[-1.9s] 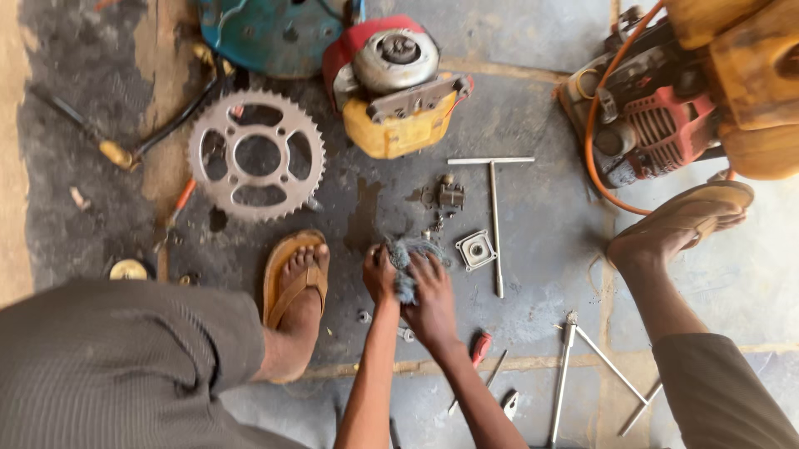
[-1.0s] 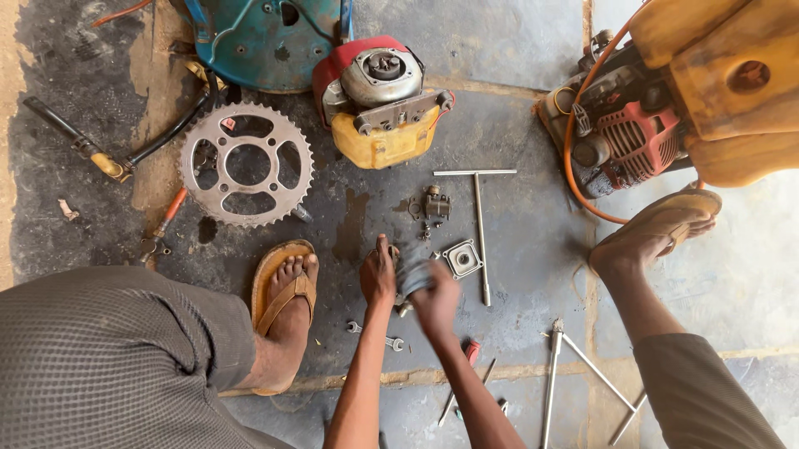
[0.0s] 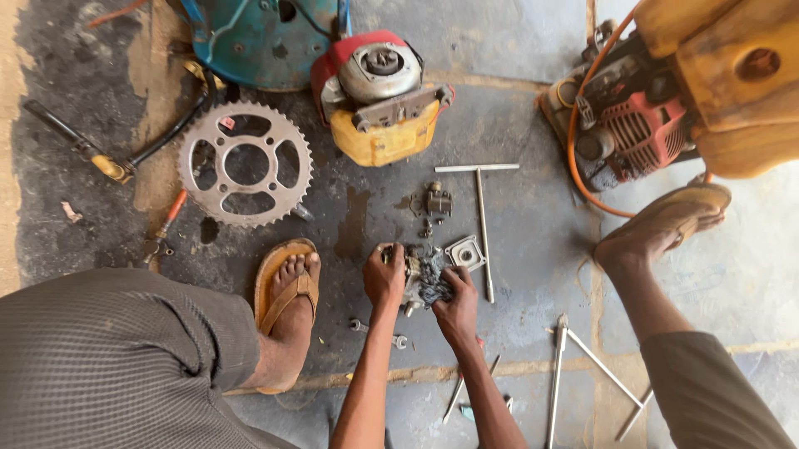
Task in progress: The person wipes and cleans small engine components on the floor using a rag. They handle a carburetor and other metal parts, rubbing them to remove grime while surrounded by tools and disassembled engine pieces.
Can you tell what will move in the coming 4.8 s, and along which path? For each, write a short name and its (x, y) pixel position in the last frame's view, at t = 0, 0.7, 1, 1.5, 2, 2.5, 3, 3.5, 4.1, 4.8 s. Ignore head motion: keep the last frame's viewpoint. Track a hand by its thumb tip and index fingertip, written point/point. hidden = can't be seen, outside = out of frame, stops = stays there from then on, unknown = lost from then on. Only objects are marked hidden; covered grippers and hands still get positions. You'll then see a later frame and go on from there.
blue-grey cleaning rag: (434, 277) (521, 241) (540, 242) (466, 256) (441, 250) (442, 257) (458, 265) (488, 267) (433, 263) (452, 281)
metal carburetor-like housing: (412, 274) (421, 283) (427, 274) (414, 255) (408, 260) (411, 261) (417, 267) (423, 278) (413, 287) (409, 283)
left hand: (399, 244)/(395, 247) (404, 255)/(388, 270) (417, 252)/(391, 233) (399, 240)/(374, 230) (399, 247)/(377, 234) (404, 250)/(397, 246) (402, 253)/(398, 251) (410, 259)/(401, 266) (411, 260)/(394, 255) (392, 253)/(392, 264)
right hand: (442, 295)/(442, 274) (528, 259)/(536, 232) (546, 255)/(557, 236) (472, 248)/(472, 241) (436, 261)/(449, 236) (443, 274)/(447, 257) (458, 260)/(470, 246) (490, 260)/(487, 243) (415, 263)/(424, 252) (446, 266)/(448, 271)

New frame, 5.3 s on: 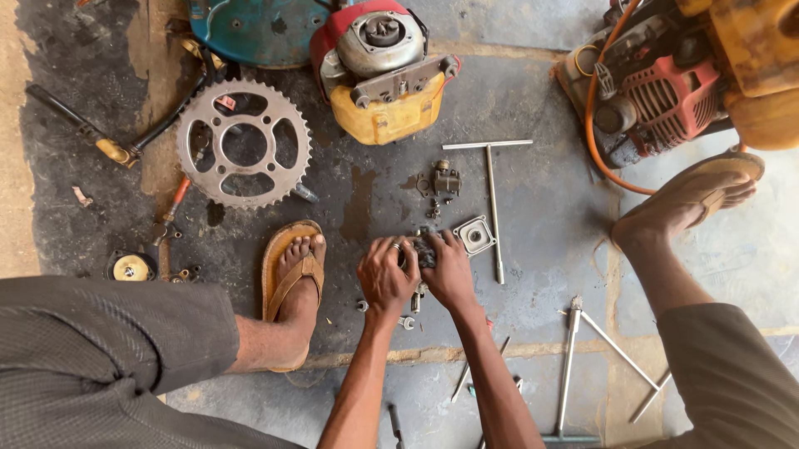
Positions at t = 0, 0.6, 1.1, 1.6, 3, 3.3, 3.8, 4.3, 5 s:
blue-grey cleaning rag: (424, 252) (467, 239) (431, 245) (442, 271) (453, 270) (422, 267) (416, 264) (477, 260) (439, 252)
metal carburetor-like housing: (413, 264) (423, 269) (418, 269) (428, 270) (419, 273) (413, 266) (415, 261) (420, 266) (423, 289)
left hand: (405, 243)/(403, 243) (409, 249)/(407, 250) (419, 251)/(416, 250) (421, 248)/(418, 257) (387, 248)/(403, 250) (395, 246)/(408, 251) (381, 241)/(397, 250) (377, 238)/(400, 245) (409, 248)/(399, 242)
right hand: (423, 262)/(429, 234) (459, 256)/(460, 229) (420, 252)/(435, 233) (439, 284)/(438, 267) (447, 274)/(455, 255) (425, 275)/(427, 254) (423, 288)/(420, 263) (473, 253)/(482, 243) (471, 246)/(449, 225)

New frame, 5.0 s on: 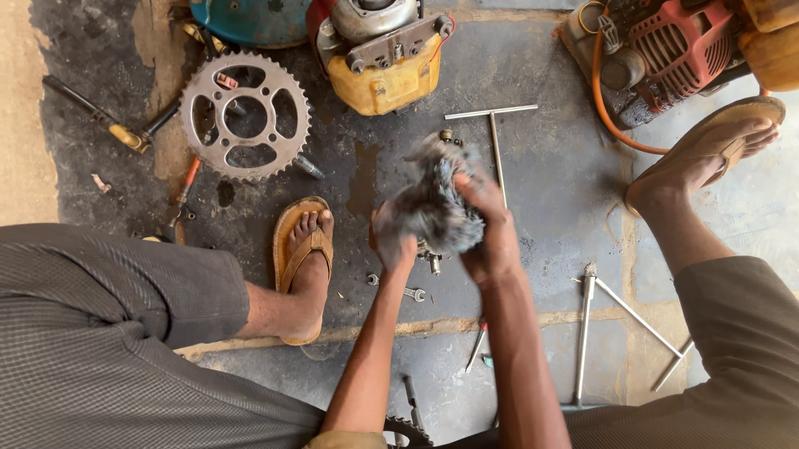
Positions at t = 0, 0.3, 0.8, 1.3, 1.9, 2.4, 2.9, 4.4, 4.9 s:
blue-grey cleaning rag: (436, 200) (459, 224) (424, 246) (423, 259) (450, 225) (434, 250) (433, 225) (411, 239) (488, 204)
metal carburetor-like housing: (426, 247) (422, 231) (416, 233) (411, 246) (415, 241) (419, 238) (417, 244) (409, 235) (423, 243)
left hand: (410, 206)/(401, 202) (396, 199)/(400, 213) (386, 219)/(386, 225) (388, 224)/(391, 235) (400, 221)/(389, 228) stops
right hand: (466, 190)/(446, 173) (455, 220)/(467, 210) (406, 272)/(407, 246) (423, 260)/(432, 242) (453, 231)/(456, 210) (432, 264)/(437, 247) (444, 232)/(439, 205) (407, 243)/(418, 228) (484, 199)/(492, 190)

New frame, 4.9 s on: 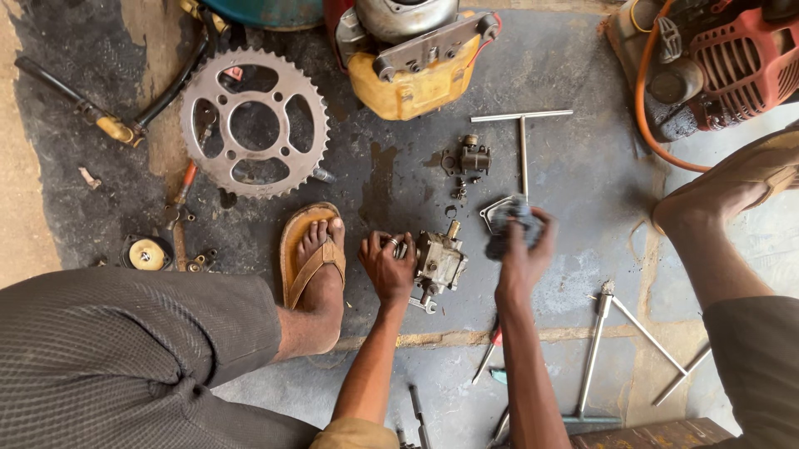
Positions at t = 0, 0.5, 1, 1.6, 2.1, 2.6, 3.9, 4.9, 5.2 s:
blue-grey cleaning rag: (512, 229) (439, 241) (446, 295) (425, 287) (488, 258) (450, 276) (515, 255) (488, 247) (485, 221)
metal carburetor-like housing: (436, 259) (424, 260) (428, 256) (427, 256) (434, 260) (434, 256) (435, 256) (452, 237) (449, 232)
left hand: (410, 234)/(401, 240) (411, 236)/(402, 243) (409, 235)/(400, 242) (408, 236)/(399, 244) (408, 236)/(400, 244) (410, 233)/(400, 240) (409, 230)/(399, 233) (427, 230)/(446, 208) (449, 282)/(442, 192)
right hand: (508, 225)/(518, 214) (429, 261)/(441, 239) (435, 262)/(447, 253) (439, 258)/(442, 258) (516, 226)/(506, 229) (467, 284)/(465, 268) (511, 260)/(512, 247) (471, 239)/(498, 242) (470, 217)/(475, 215)

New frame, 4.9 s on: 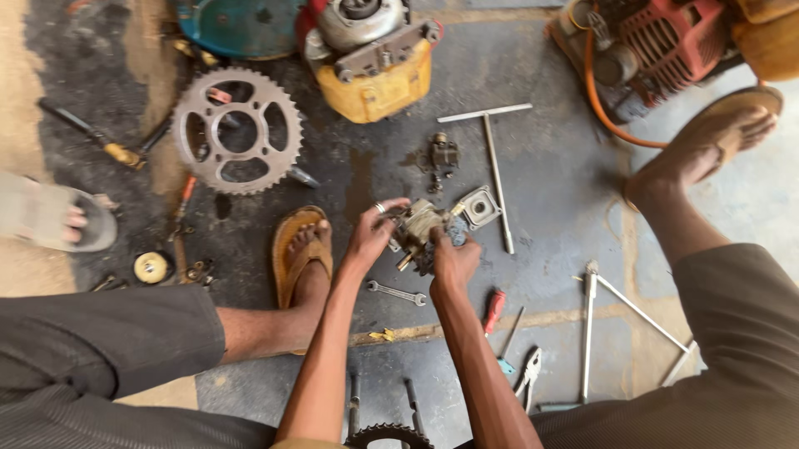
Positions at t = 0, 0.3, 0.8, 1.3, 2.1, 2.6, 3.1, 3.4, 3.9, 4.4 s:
blue-grey cleaning rag: (454, 233) (448, 209) (471, 164) (415, 192) (406, 203) (440, 201) (424, 194) (433, 201) (450, 197) (422, 200)
metal carburetor-like housing: (419, 227) (416, 223) (410, 204) (399, 208) (412, 208) (408, 208) (408, 206) (413, 207) (422, 211) (416, 213)
left hand: (394, 223)/(410, 200) (421, 270)/(403, 186) (407, 232)/(393, 191) (406, 226)/(390, 191) (390, 210)/(397, 197) (403, 224)/(399, 191) (399, 210)/(397, 194) (405, 229)/(401, 201) (408, 233)/(406, 196) (412, 231)/(408, 194)
right hand: (437, 227)/(464, 229) (433, 206)/(440, 205) (459, 165)/(461, 163) (412, 213)/(411, 205) (409, 231)/(407, 214) (453, 204)/(448, 205) (405, 227)/(407, 225) (429, 223)/(434, 214) (443, 191)/(460, 190) (425, 205)/(425, 177)

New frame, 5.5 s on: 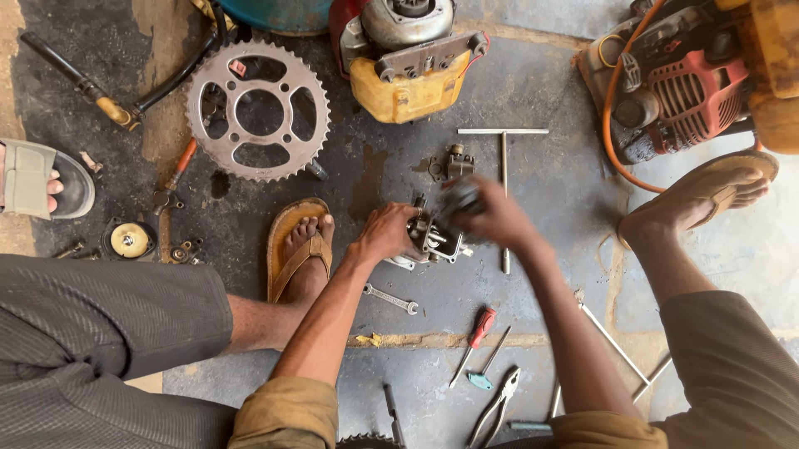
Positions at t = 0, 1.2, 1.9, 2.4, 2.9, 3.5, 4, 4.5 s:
blue-grey cleaning rag: (459, 201) (423, 226) (501, 186) (486, 234) (457, 241) (444, 254) (436, 256) (439, 324)
metal carburetor-like housing: (436, 237) (425, 241) (429, 248) (430, 247) (429, 244) (429, 248) (428, 240) (434, 257)
left hand: (420, 258)/(425, 220) (408, 231)/(415, 213) (421, 271)/(421, 226) (420, 260)/(423, 221) (405, 258)/(423, 223) (417, 258)/(426, 225) (407, 253)/(419, 217) (413, 259)/(434, 239)
right hand: (454, 218)/(448, 188) (437, 237)/(433, 220) (480, 195)/(507, 170) (486, 250)/(490, 216) (443, 270)/(436, 256) (466, 273)/(443, 261) (460, 280)/(434, 253) (422, 311)/(437, 275)

